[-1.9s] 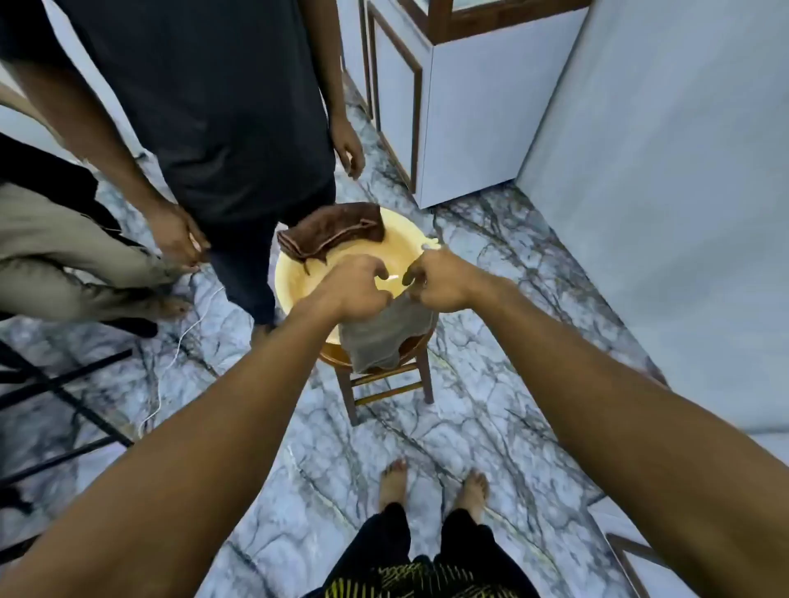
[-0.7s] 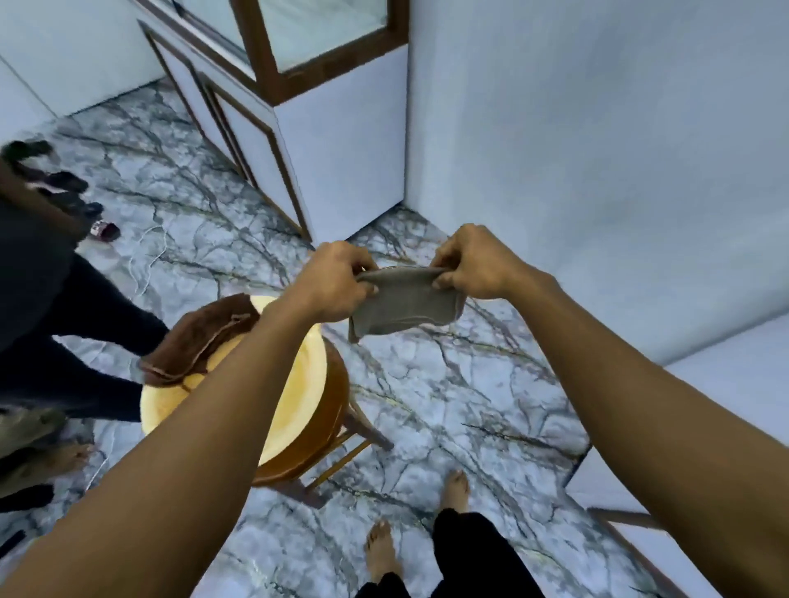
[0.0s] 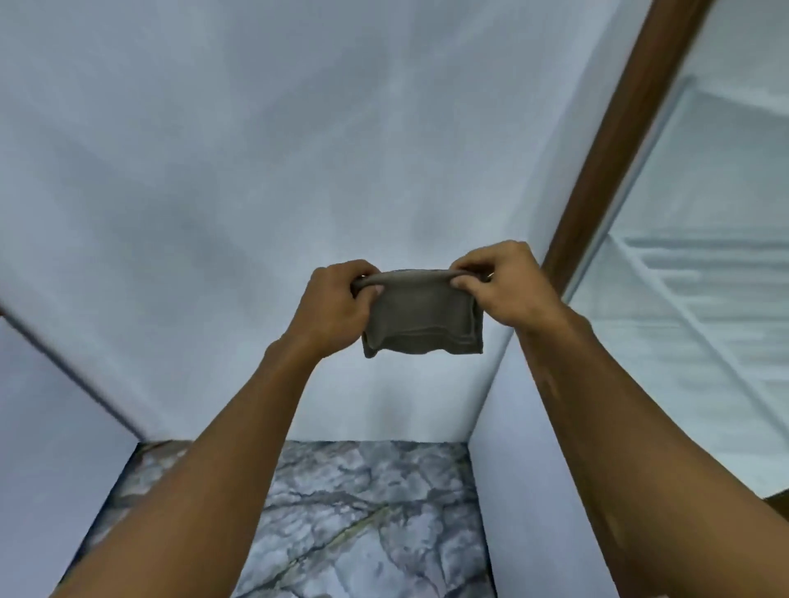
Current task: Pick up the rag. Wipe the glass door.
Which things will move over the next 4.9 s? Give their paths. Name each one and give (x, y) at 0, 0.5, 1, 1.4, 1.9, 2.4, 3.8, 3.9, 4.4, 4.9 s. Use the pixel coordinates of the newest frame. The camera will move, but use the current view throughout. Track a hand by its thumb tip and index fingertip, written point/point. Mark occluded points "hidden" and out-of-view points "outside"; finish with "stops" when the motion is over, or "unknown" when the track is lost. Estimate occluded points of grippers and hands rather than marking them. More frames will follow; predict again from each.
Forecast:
folded gray rag: (422, 312) (635, 171) (737, 78) (731, 78) (764, 32) (774, 22) outside outside outside outside
left hand: (371, 284)/(381, 286) (590, 114)/(591, 108) (755, 71)/(767, 15) outside outside outside outside outside outside outside
right hand: (457, 278)/(447, 274) (719, 124)/(706, 115) outside outside outside outside outside outside outside outside

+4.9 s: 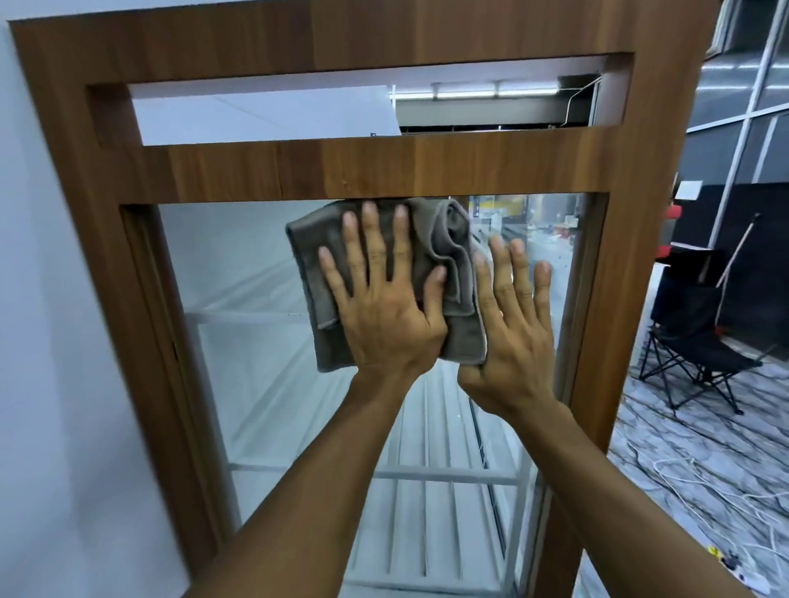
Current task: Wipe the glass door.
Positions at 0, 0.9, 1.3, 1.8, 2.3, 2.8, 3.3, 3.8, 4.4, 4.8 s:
folded gray rag: (390, 282) (452, 284) (473, 284) (497, 284) (492, 318) (494, 292) (501, 296) (433, 291) (344, 285) (292, 293)
left hand: (435, 262)/(393, 208) (514, 267)/(476, 206) (541, 267)/(502, 207) (566, 280)/(546, 218) (561, 316)/(547, 256) (559, 284)/(540, 225) (567, 302)/(564, 239) (493, 292)/(478, 227) (402, 276)/(364, 216) (351, 289)/(317, 227)
right hand: (464, 311)/(489, 248) (595, 285)/(617, 231) (596, 287)/(617, 230) (599, 294)/(614, 241) (598, 299)/(612, 244) (594, 305)/(607, 252) (596, 305)/(612, 254) (522, 290)/(556, 227) (427, 296)/(441, 236) (383, 282)/(391, 226)

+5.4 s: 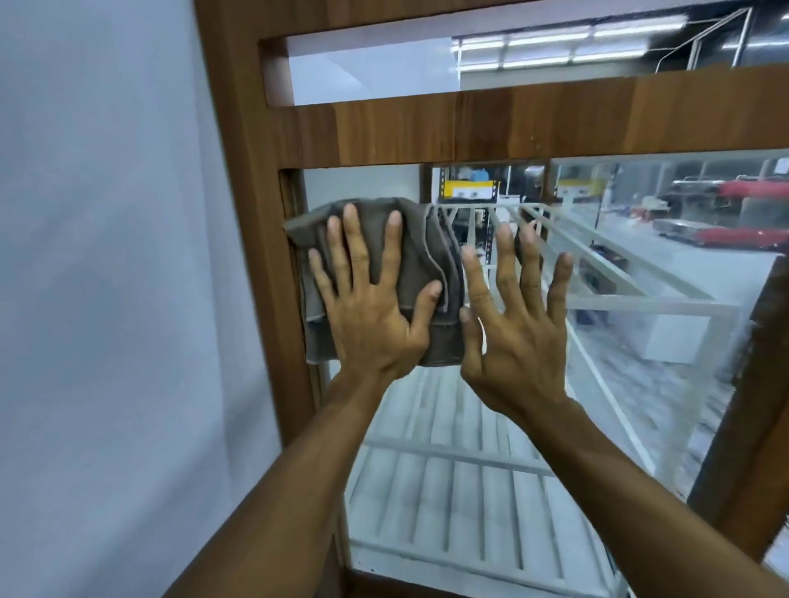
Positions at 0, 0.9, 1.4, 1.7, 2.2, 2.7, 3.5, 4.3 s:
folded gray rag: (376, 282) (390, 334) (398, 342) (400, 369) (405, 344) (389, 334) (447, 354) (540, 371)
left hand: (429, 274)/(382, 214) (444, 327)/(404, 271) (453, 338)/(427, 278) (451, 365)/(422, 308) (455, 343)/(429, 282) (438, 323)/(395, 271) (504, 347)/(468, 291) (601, 372)/(581, 312)
right hand: (471, 296)/(481, 238) (481, 319)/(499, 267) (486, 322)/(495, 266) (483, 330)/(508, 274) (500, 348)/(540, 295) (527, 352)/(546, 297) (599, 368)/(631, 313) (664, 391)/(691, 341)

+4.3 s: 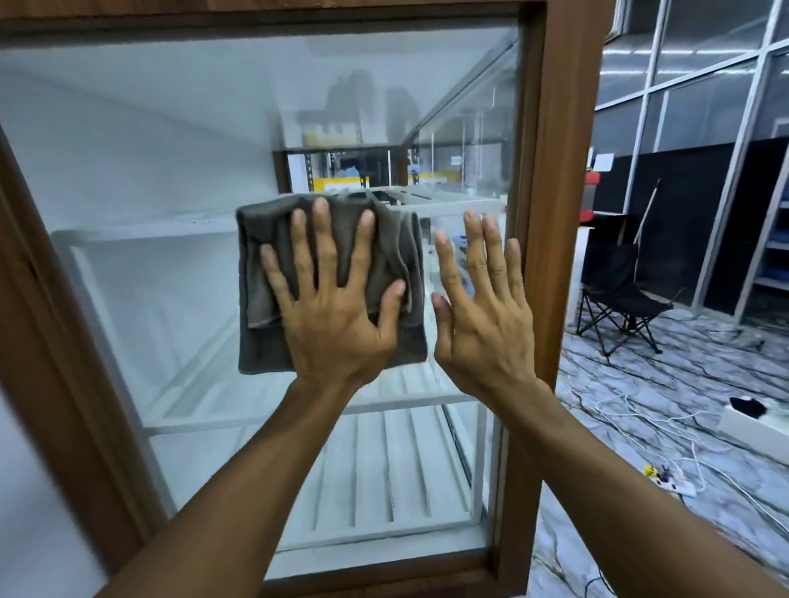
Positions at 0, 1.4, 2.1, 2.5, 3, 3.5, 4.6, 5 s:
folded gray rag: (330, 282) (429, 329) (380, 289) (421, 307) (418, 349) (437, 405) (434, 454) (436, 490)
left hand: (391, 275)/(356, 212) (489, 332)/(476, 268) (447, 276)/(403, 211) (479, 309)/(458, 243) (478, 348)/(449, 288) (483, 413)/(468, 362) (494, 463)/(481, 417) (490, 499)/(487, 458)
right hand: (444, 281)/(451, 224) (522, 311)/(542, 256) (514, 324)/(539, 273) (510, 329)/(542, 277) (512, 363)/(536, 317) (504, 429)/(527, 388) (497, 476)/(521, 441) (499, 500)/(517, 464)

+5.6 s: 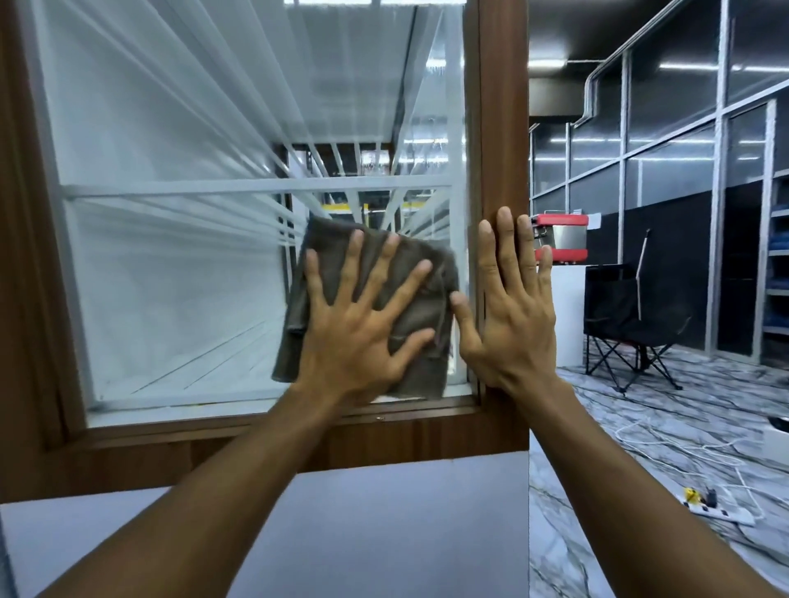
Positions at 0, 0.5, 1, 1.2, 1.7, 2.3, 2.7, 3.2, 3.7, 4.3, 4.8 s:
folded gray rag: (367, 307) (338, 321) (291, 318) (330, 325) (287, 336) (311, 330) (249, 331) (240, 304) (180, 291) (216, 335) (168, 353)
left hand: (425, 324)/(414, 257) (393, 337)/(382, 270) (349, 324)/(318, 255) (389, 328)/(370, 263) (345, 335)/(317, 271) (368, 339)/(354, 273) (307, 336)/(276, 268) (302, 311)/(273, 240) (245, 292)/(194, 224) (272, 340)/(225, 271) (233, 352)/(177, 283)
right hand: (460, 288)/(497, 221) (451, 306)/(488, 243) (426, 316)/(469, 249) (384, 343)/(399, 274) (358, 329)/(376, 265) (369, 333)/(390, 269) (324, 316)/(339, 251) (328, 313)/(338, 253) (314, 323)/(339, 252) (276, 333)/(293, 261) (278, 335)/(293, 266)

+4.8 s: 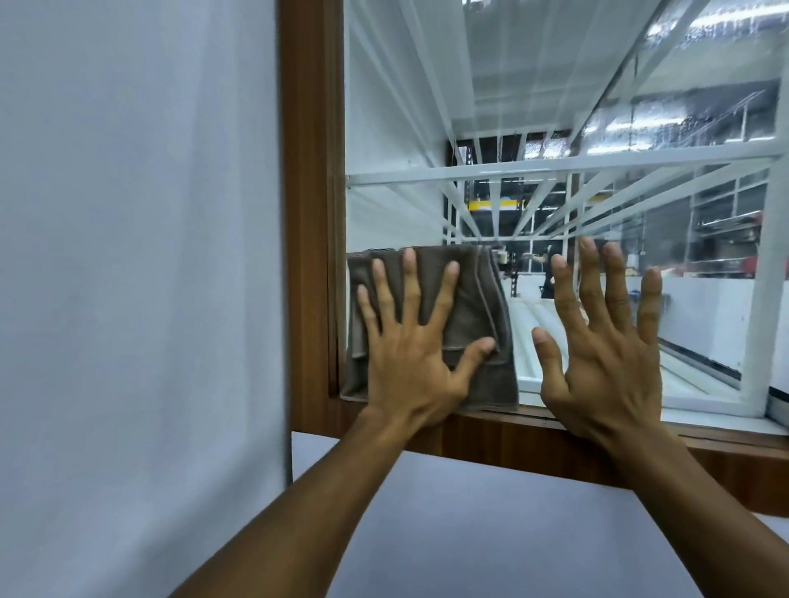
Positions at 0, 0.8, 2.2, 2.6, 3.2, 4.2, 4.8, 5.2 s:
folded gray rag: (428, 327) (449, 299) (567, 40) (683, 12) outside outside outside outside
left hand: (485, 334)/(442, 261) (515, 291)/(468, 225) (642, 49)/outside (779, 16)/outside outside outside outside outside
right hand: (541, 322)/(570, 249) (556, 312)/(579, 248) (725, 64)/outside outside outside outside outside outside

